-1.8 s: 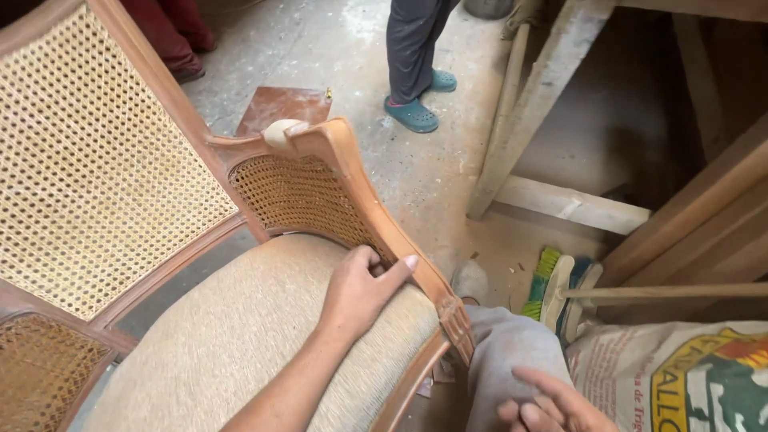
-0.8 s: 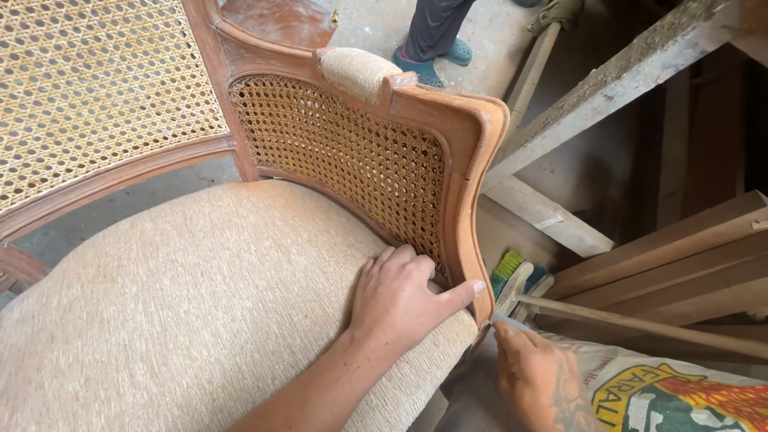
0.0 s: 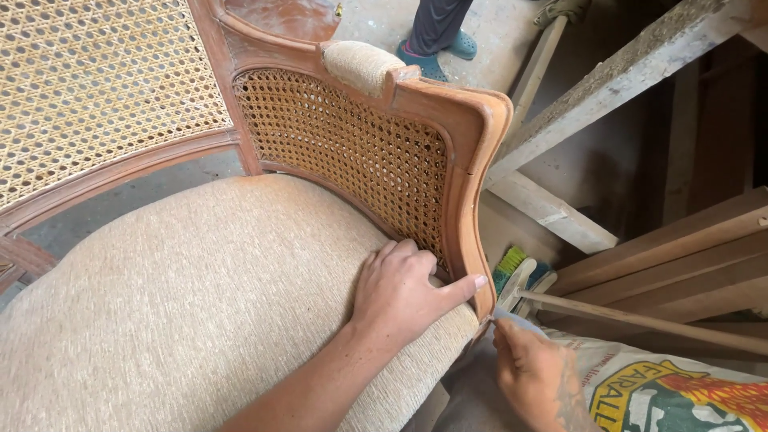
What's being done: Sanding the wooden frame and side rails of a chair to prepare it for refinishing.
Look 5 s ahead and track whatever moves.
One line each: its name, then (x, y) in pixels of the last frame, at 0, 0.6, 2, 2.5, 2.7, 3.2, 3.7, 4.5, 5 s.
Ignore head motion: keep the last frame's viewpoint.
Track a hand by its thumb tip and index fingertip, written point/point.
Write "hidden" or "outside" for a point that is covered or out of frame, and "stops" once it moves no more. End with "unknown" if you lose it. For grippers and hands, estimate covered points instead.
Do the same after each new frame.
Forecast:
right hand: (501, 340)/(495, 340) (503, 332)/(495, 329) (497, 327)/(482, 329) (505, 320)/(491, 322) (496, 329)/(480, 327) (506, 319)/(490, 326) (505, 325)/(491, 325) (501, 328)/(496, 331) (503, 322)/(497, 318)

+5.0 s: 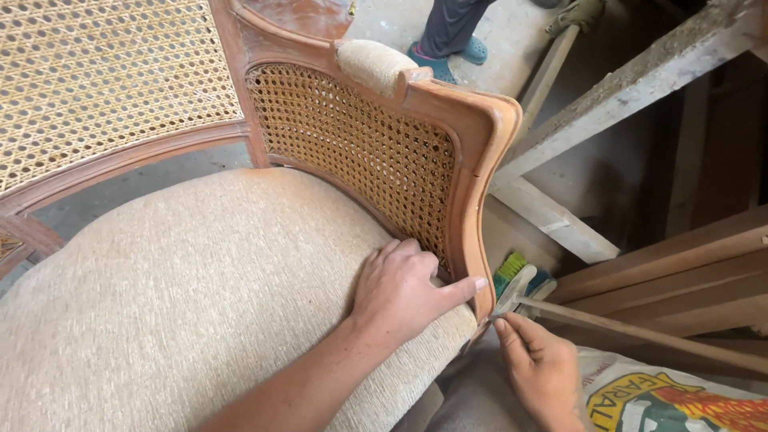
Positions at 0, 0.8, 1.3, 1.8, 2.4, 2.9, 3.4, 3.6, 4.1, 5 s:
right hand: (499, 325)/(494, 321) (501, 324)/(494, 329) (500, 327)/(493, 322) (504, 329)/(496, 319) (501, 332)/(494, 323) (502, 335)/(500, 324) (493, 324)/(476, 332) (492, 329)/(482, 333) (484, 339)/(485, 336) (486, 343)/(490, 341)

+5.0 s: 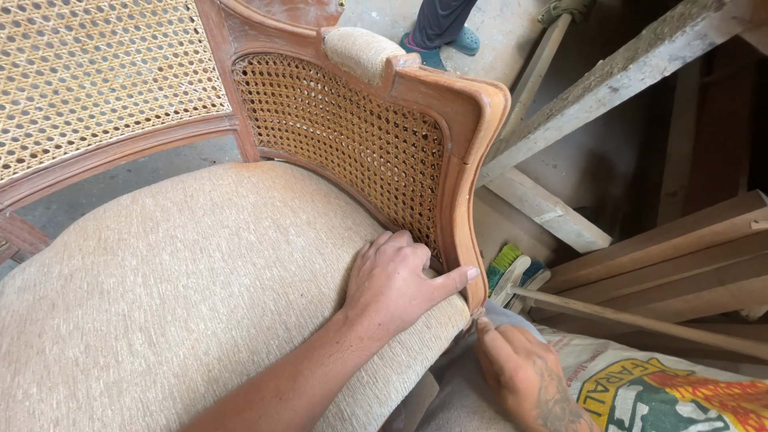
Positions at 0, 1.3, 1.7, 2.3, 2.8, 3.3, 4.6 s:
right hand: (483, 336)/(487, 334) (485, 309)/(473, 315) (492, 311)/(481, 320) (487, 309)/(478, 315) (487, 311)/(482, 321) (482, 313)/(476, 316) (475, 325)/(477, 330)

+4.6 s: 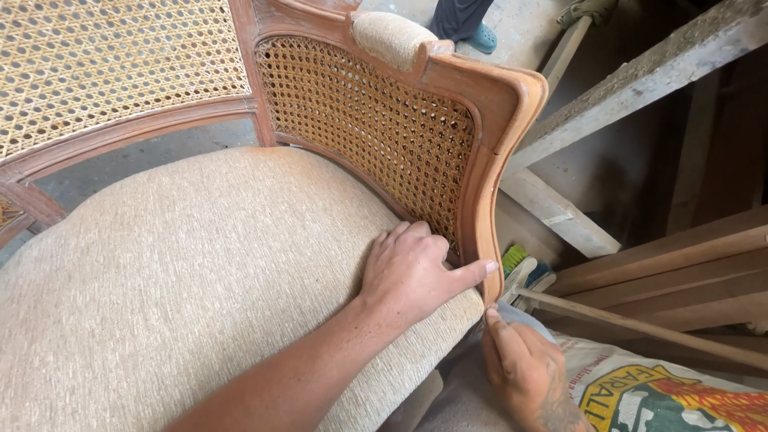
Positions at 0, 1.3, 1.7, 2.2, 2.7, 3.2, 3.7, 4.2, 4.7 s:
right hand: (489, 320)/(491, 325) (502, 330)/(500, 314) (494, 313)/(481, 324) stops

